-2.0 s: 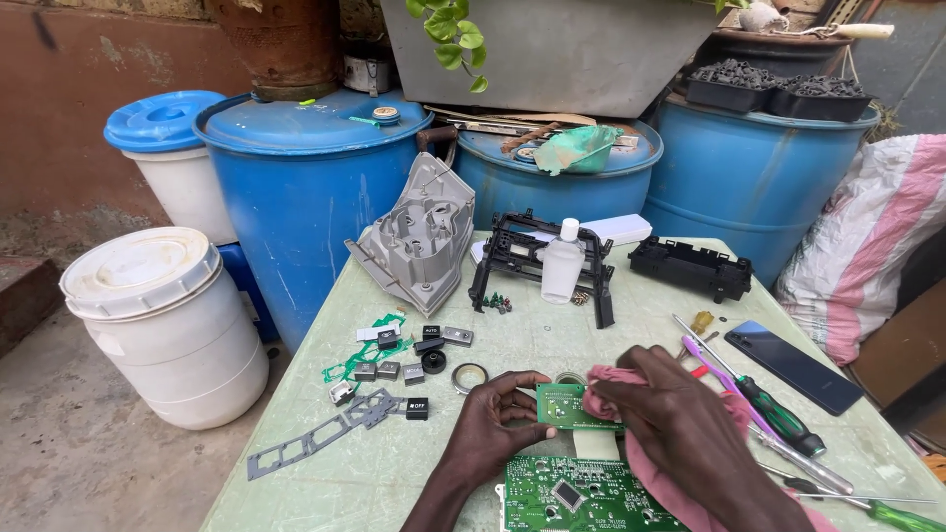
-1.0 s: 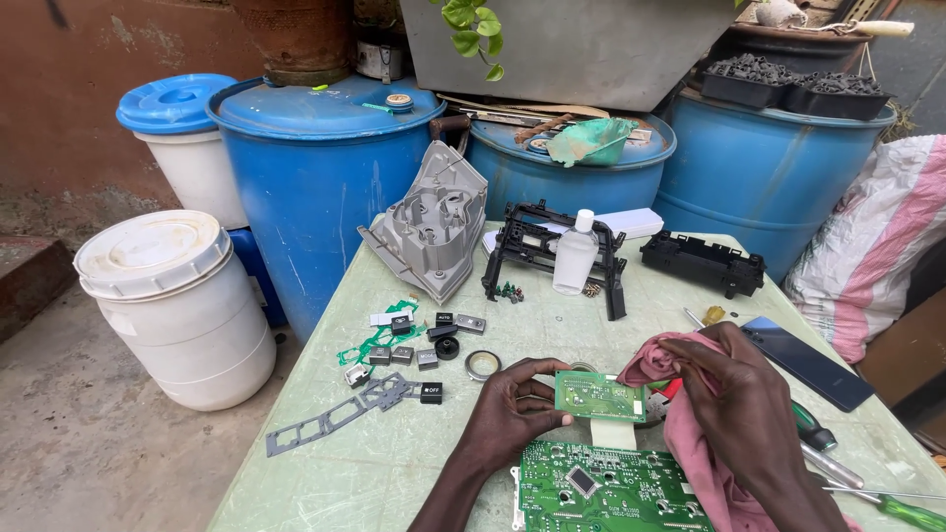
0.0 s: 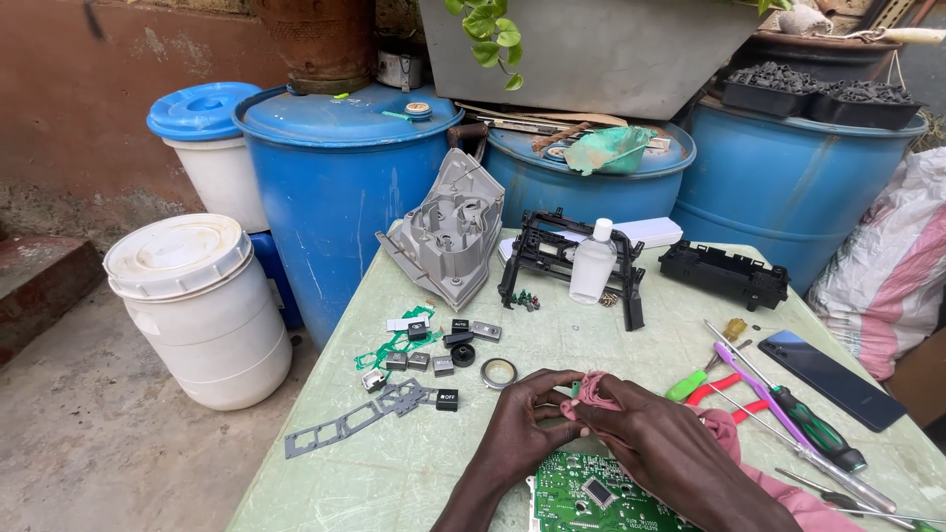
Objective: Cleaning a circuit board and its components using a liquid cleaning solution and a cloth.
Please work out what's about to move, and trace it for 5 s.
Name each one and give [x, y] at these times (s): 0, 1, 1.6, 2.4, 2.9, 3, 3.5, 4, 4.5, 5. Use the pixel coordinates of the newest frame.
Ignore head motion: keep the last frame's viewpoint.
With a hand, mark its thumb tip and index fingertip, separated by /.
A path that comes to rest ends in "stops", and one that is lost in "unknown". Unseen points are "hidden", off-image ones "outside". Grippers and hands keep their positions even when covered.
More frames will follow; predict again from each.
green circuit board with ribbon-attached small board: [594, 489] [598, 478] [636, 499] [657, 513] [652, 513] [657, 509] [654, 511] stops
pink cloth: [717, 436] [750, 513] outside outside outside outside outside outside outside outside
left hand: [593, 433]/[590, 374] [600, 429]/[592, 379] [590, 429]/[560, 377] outside/[601, 452] stops
right hand: [609, 430]/[569, 410] [592, 502]/[645, 523] outside/[778, 498] outside/[749, 531] outside outside outside/[767, 527] outside outside outside

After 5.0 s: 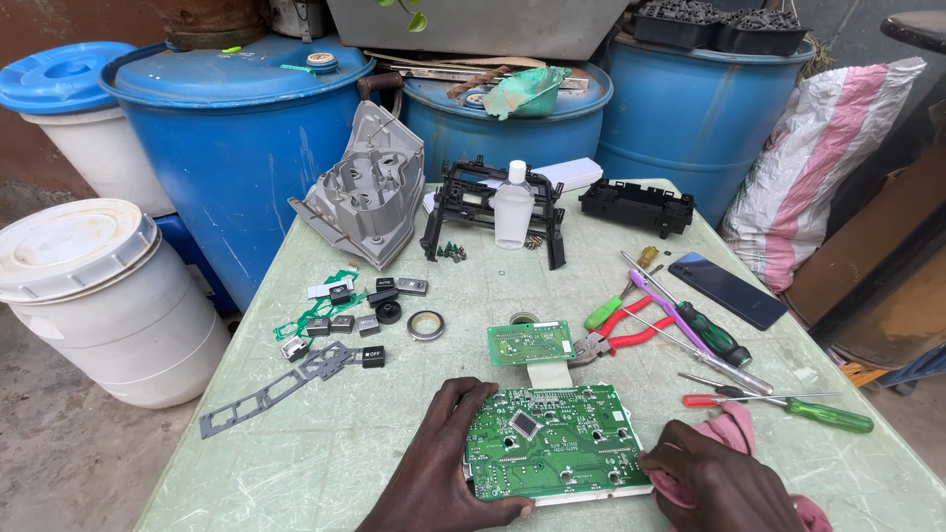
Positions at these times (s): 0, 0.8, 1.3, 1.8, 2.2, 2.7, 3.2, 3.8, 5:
green circuit board with ribbon-attached small board: [550, 432] [549, 427] [537, 419] [536, 419] [524, 396] [486, 371] [485, 370] [506, 364] [497, 357]
pink cloth: [712, 446] [680, 466] [713, 464] [655, 487] [674, 455] [671, 440] [665, 427] [654, 414] [570, 401]
red-handled pliers: [610, 335] [610, 335] [610, 335] [610, 335] [610, 335] [610, 335] [622, 323] [631, 308] [579, 303]
left hand: [532, 507]/[502, 386] [533, 502]/[498, 383] [531, 500]/[490, 382] [527, 493]/[484, 377] [514, 467]/[471, 353] [481, 432]/[441, 336] [481, 428]/[445, 346] [493, 423]/[463, 338] [509, 412]/[460, 303]
right hand: [676, 483]/[652, 477] [636, 460]/[611, 441] [578, 461]/[559, 454] [634, 466]/[602, 477] [658, 403]/[634, 401] [653, 425]/[638, 400] [597, 363]/[571, 346] [604, 339]/[587, 322] [540, 364]/[513, 361]

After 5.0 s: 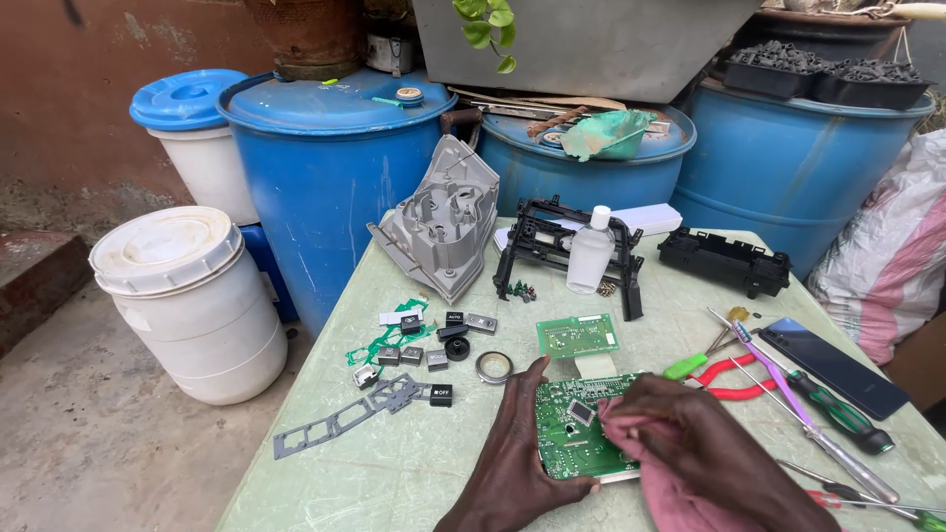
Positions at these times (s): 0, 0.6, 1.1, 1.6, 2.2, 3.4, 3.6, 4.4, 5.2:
green circuit board with ribbon-attached small board: [587, 420] [560, 439] [623, 395] [614, 400] [586, 419] [594, 422] [601, 425] [614, 425] [617, 422]
pink cloth: [665, 480] [613, 475] [618, 480] [597, 467] [660, 458] [670, 468] [673, 472] [748, 472] [840, 516]
left hand: [597, 485]/[548, 356] [592, 495]/[518, 357] [595, 495]/[519, 352] [592, 483]/[524, 348] [597, 492]/[523, 348] [594, 491]/[535, 361] [595, 492]/[539, 363] [599, 494]/[553, 370] [602, 488]/[548, 366]
right hand: [629, 432]/[599, 424] [581, 421]/[559, 379] [586, 443]/[539, 443] [576, 472]/[544, 476] [646, 380]/[631, 349] [669, 418]/[639, 388] [685, 427]/[654, 416] [763, 412]/[738, 400] outside/[823, 487]

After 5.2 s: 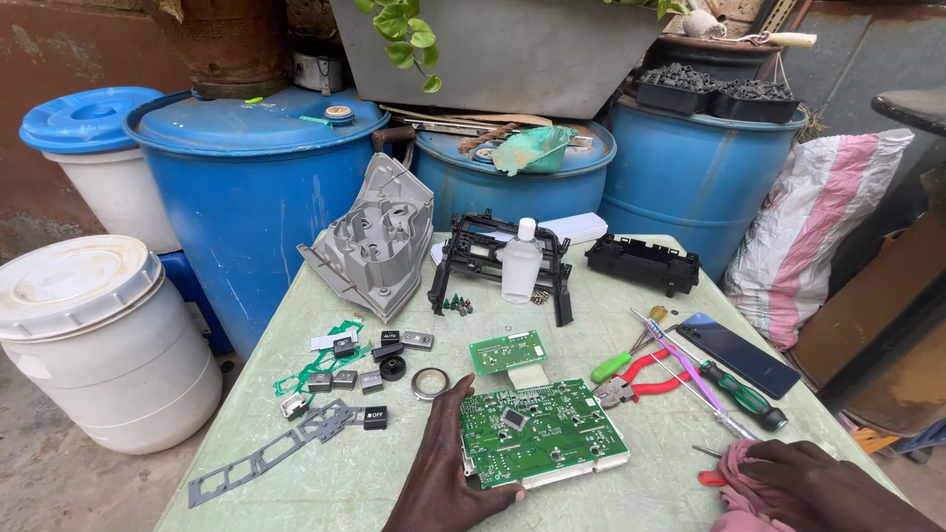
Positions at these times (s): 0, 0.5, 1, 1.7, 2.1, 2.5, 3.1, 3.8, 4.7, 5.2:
green circuit board with ribbon-attached small board: [538, 426] [533, 417] [528, 408] [530, 427] [529, 431] [527, 433] [517, 444] stops
pink cloth: [746, 491] hidden hidden [708, 479] stops
clear plastic bottle with white cap: [520, 265] [520, 265] [513, 255] [659, 444] [633, 425] [612, 414] [590, 422] [583, 426] [583, 420] [572, 418]
left hand: [526, 491]/[472, 377] [506, 441]/[468, 376] [499, 425]/[471, 377] [522, 494]/[450, 367] [521, 499]/[461, 371] [521, 504]/[461, 374] [518, 508]/[459, 372] [517, 507]/[453, 366] stops
right hand: [761, 503]/[731, 465] [577, 303]/[582, 253] [513, 238]/[532, 205] [609, 394]/[589, 355] [576, 401]/[553, 343] [567, 416]/[542, 365] [550, 422]/[520, 376] [545, 430]/[514, 382] [546, 427]/[512, 381] [527, 424]/[480, 355]

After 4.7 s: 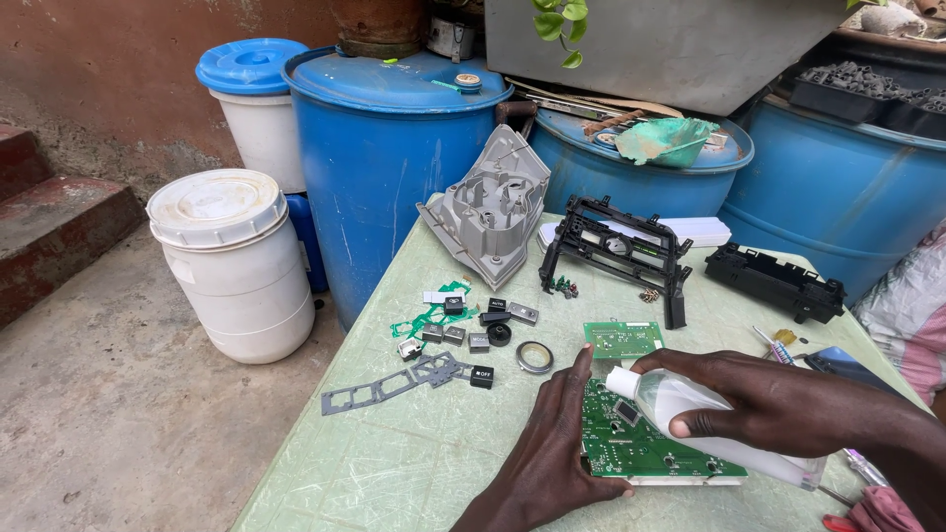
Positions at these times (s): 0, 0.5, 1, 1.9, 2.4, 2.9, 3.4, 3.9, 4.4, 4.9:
green circuit board with ribbon-attached small board: [639, 436] [637, 436] [637, 436] [639, 435] [639, 432] [641, 433] [633, 436] [633, 436] [654, 425] [650, 423]
clear plastic bottle with white cap: [709, 426] [705, 420] [707, 418] [710, 425] [709, 416] [716, 421] [712, 431] [710, 426] [776, 439] [791, 482]
right hand: [675, 422]/[634, 370] [660, 414]/[611, 336] [660, 408]/[612, 350] [665, 416]/[610, 361] [658, 401]/[617, 337] [662, 405]/[622, 342] [658, 417]/[613, 333] [656, 412]/[611, 329] [717, 420]/[673, 349] [734, 471]/[684, 404]

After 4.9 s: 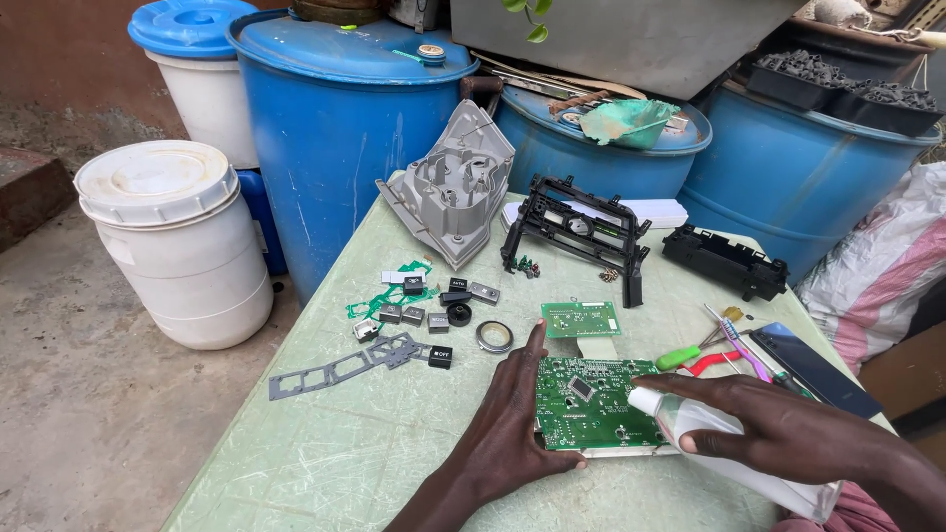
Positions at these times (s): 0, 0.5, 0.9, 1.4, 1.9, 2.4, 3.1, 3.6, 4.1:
clear plastic bottle with white cap: [732, 449] [749, 453] [766, 453] [722, 419] [727, 416] [722, 387] [661, 295] [638, 284] [638, 289]
right hand: [680, 441]/[637, 378] [699, 441]/[657, 374] [716, 435]/[677, 370] [679, 400]/[648, 346] [687, 398]/[654, 342] [691, 363]/[677, 293] [654, 280]/[676, 225] [623, 280]/[671, 210] [730, 340]/[733, 336]

